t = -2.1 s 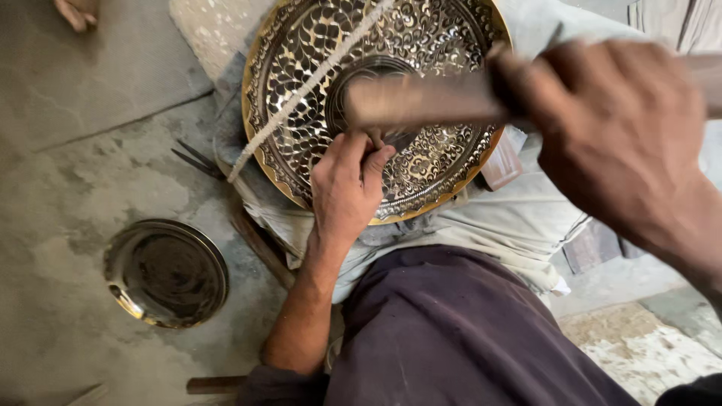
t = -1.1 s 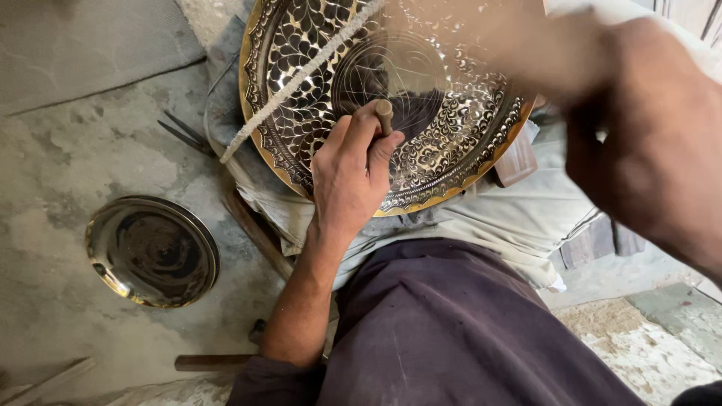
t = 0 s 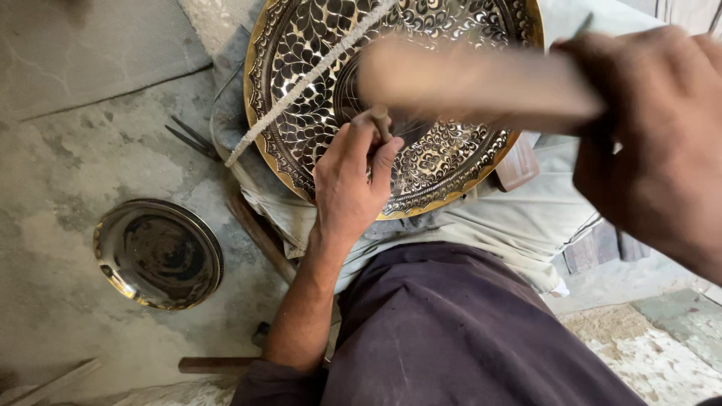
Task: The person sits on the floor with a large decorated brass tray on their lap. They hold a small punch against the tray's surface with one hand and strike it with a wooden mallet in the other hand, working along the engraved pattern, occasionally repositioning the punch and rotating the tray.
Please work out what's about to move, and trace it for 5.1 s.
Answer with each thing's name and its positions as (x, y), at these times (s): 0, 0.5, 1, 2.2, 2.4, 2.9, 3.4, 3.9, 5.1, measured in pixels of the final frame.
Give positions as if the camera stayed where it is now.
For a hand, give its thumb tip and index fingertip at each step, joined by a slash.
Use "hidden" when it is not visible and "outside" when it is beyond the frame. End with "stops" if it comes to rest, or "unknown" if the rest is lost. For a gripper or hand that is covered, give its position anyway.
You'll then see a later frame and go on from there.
small metal punch: (381, 124) (359, 137) (360, 139) (361, 141) (365, 142) (357, 140) (348, 139) (352, 137) hidden
flat wooden mallet: (530, 87) (506, 87) (470, 79) (470, 98) (476, 97) (471, 100) (453, 89) (440, 83) (450, 96)
left hand: (399, 139)/(387, 114) (384, 143)/(368, 140) (387, 139)/(371, 141) (386, 142)/(370, 139) (386, 142)/(370, 139) (384, 146)/(369, 143) (373, 144)/(360, 145) (377, 141)/(360, 136) (372, 139)/(355, 129)
right hand: (590, 110)/(565, 41) (600, 108)/(552, 46) (545, 99)/(486, 28) (556, 109)/(502, 45) (554, 107)/(506, 42) (523, 104)/(465, 13) (570, 105)/(491, 42) (517, 103)/(451, 33) (534, 99)/(460, 30)

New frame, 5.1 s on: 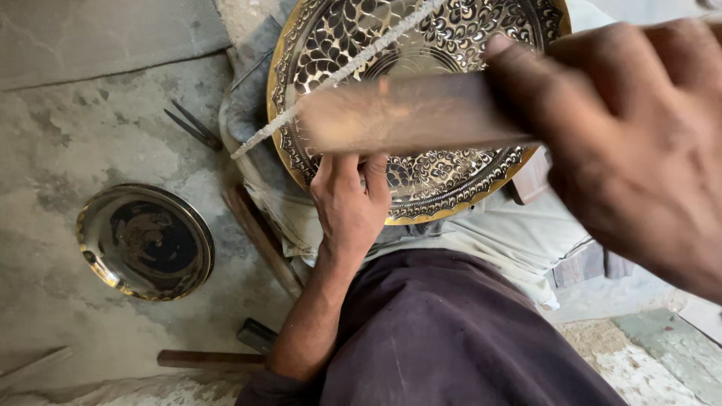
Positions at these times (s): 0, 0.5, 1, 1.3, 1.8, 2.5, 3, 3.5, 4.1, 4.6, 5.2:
engraved brass tray: (416, 92) (416, 92) (416, 92) (416, 92) (416, 92) (416, 92) (393, 92) (396, 96) (398, 94) (390, 98) (369, 108)
small metal punch: hidden (369, 138) (367, 130) (365, 125) (470, 128) (268, 136) (223, 132) (225, 140) (221, 141) (220, 138) (253, 176)
flat wooden mallet: (479, 109) (481, 93) (487, 113) (556, 78) (694, 125) (622, 229) (559, 206) (587, 53) (567, 143) (557, 169) (608, 207)
left hand: (386, 144)/(369, 132) (389, 143)/(374, 139) (392, 144)/(377, 142) (391, 135)/(372, 120) (444, 139)/(473, 116) (314, 153)/(293, 137) (257, 154)/(235, 129) (258, 158)/(238, 137) (255, 157)/(238, 135) (254, 154)/(236, 132) (297, 187)/(268, 166)
right hand: (565, 122)/(501, 43) (569, 124)/(511, 23) (536, 111)/(511, 42) (654, 134)/(659, 46) (602, 188)/(645, 160) (573, 245)/(608, 235) (511, 227)/(552, 196) (540, 117)/(596, 84) (463, 164)/(501, 125) (465, 218)/(485, 188) (593, 190)/(584, 189)

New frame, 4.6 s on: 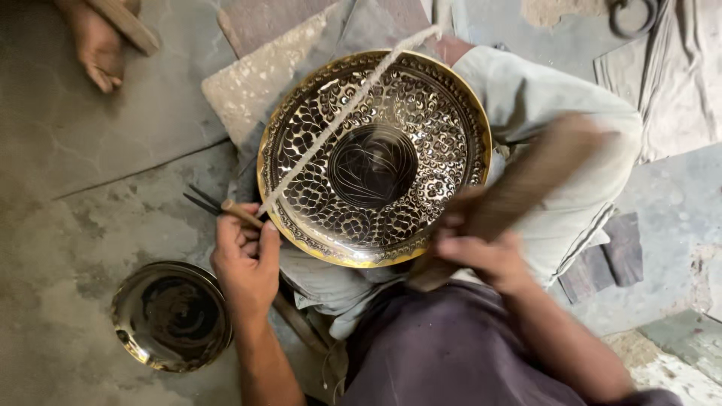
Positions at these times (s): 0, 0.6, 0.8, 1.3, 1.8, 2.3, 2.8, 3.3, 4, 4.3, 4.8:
engraved brass tray: (375, 159) (361, 172) (353, 170) (373, 214) (354, 212) stops
small metal punch: (243, 214) (271, 241) (283, 241) (314, 296) (340, 247) (359, 242) (362, 243) (363, 247) (367, 247) stops
flat wooden mallet: (513, 197) (582, 219) (586, 233) (570, 251) (545, 232) (498, 203) (463, 194) (446, 216) (452, 225) (462, 227) (460, 248)
left hand: (270, 222)/(255, 208) (308, 244)/(283, 231) (319, 240)/(293, 228) (343, 305)/(320, 288) (359, 257)/(346, 243) (374, 250)/(360, 235) (375, 249)/(363, 238) (375, 253)/(364, 240) (377, 255)/(368, 240) (378, 254)/(370, 235) (380, 256)/(373, 237)
right hand: (449, 249)/(462, 221) (564, 206)/(558, 206) (562, 221)/(556, 213) (550, 244)/(545, 232) (518, 252)/(541, 221) (512, 241)/(522, 193) (492, 243)/(475, 186) (501, 255)/(464, 209) (496, 242)/(471, 208) (512, 252)/(475, 216) (513, 271)/(475, 224)

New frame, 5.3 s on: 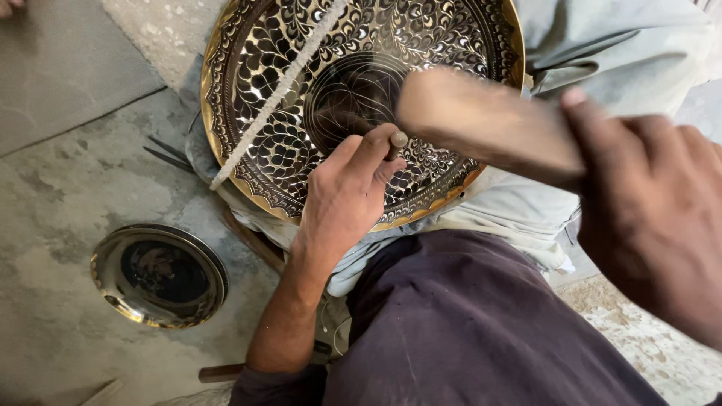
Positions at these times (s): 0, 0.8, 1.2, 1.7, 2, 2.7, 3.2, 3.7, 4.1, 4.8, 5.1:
small metal punch: (396, 144) (363, 142) (365, 161) (367, 158) (374, 164) (376, 162) (375, 156) (380, 159) (385, 150) (401, 137) (340, 172)
flat wooden mallet: (536, 138) (585, 109) (512, 104) (488, 96) (506, 124) (505, 117) (504, 83) (517, 135) (529, 122) (538, 81) (523, 92)
left hand: (405, 162)/(396, 132) (393, 150)/(374, 134) (389, 165)/(367, 154) (390, 165)/(370, 155) (390, 165)/(371, 159) (391, 166)/(372, 144) (391, 165)/(375, 147) (393, 164)/(378, 147) (395, 164)/(384, 139) (403, 157)/(394, 127) (371, 173)/(350, 164)
right hand: (604, 181)/(557, 104) (625, 159)/(648, 74) (587, 120)/(573, 29) (572, 131)/(532, 43) (570, 127)/(526, 60) (572, 126)/(513, 55) (577, 144)/(536, 65) (587, 152)/(541, 73) (593, 156)/(548, 86) (578, 124)/(565, 75) (601, 116)/(562, 56)

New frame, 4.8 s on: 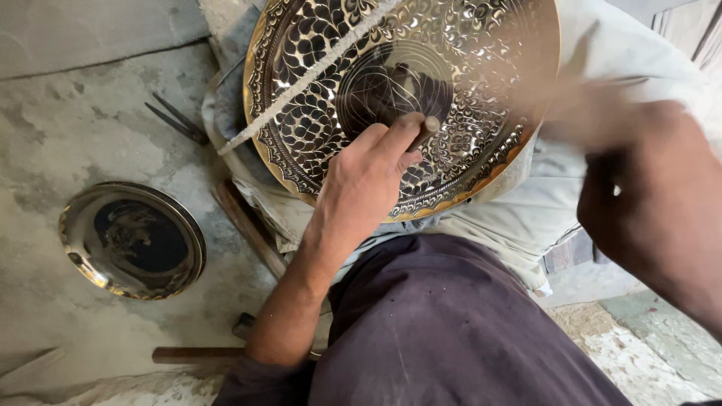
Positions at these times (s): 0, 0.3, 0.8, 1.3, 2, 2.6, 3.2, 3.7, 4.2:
small metal punch: (424, 133) (360, 157) (371, 161) (377, 164) (379, 163) (382, 165) (384, 166) (386, 163) (393, 152)
flat wooden mallet: (564, 101) (549, 110) (486, 84) (503, 113) (500, 114) (507, 118) (507, 126) (523, 133) (531, 105)
left hand: (422, 153)/(420, 122) (391, 162)/(370, 150) (398, 166)/(376, 156) (399, 166)/(377, 161) (401, 166)/(381, 166) (400, 168)/(383, 163) (401, 167)/(383, 159) (400, 165)/(382, 148) (405, 162)/(390, 144)
right hand: (593, 148)/(592, 100) (616, 143)/(594, 81) (535, 128)/(527, 44) (560, 126)/(520, 60) (563, 132)/(520, 65) (562, 129)/(524, 71) (567, 140)/(530, 78) (572, 133)/(543, 90) (600, 120)/(569, 58)

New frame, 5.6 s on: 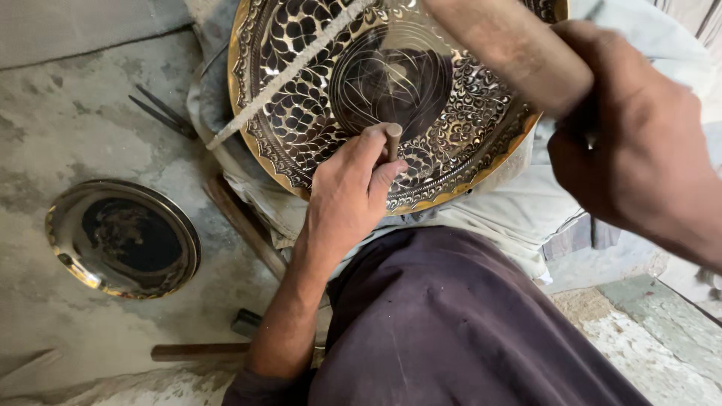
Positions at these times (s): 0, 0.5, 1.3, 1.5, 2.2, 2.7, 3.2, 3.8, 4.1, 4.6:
flat wooden mallet: (530, 54) (518, 105) (519, 108) (520, 112) (534, 117) (528, 113) (556, 57) (537, 112) (569, 67) (529, 107)
right hand: (563, 116)/(540, 66) (571, 122)/(544, 54) (571, 129)/(555, 63) (583, 128)/(563, 62) (578, 121)/(556, 76) (582, 118)/(565, 85) (575, 133)/(555, 66) (586, 117)/(563, 56) (583, 130)/(587, 59) (580, 124)/(581, 69)

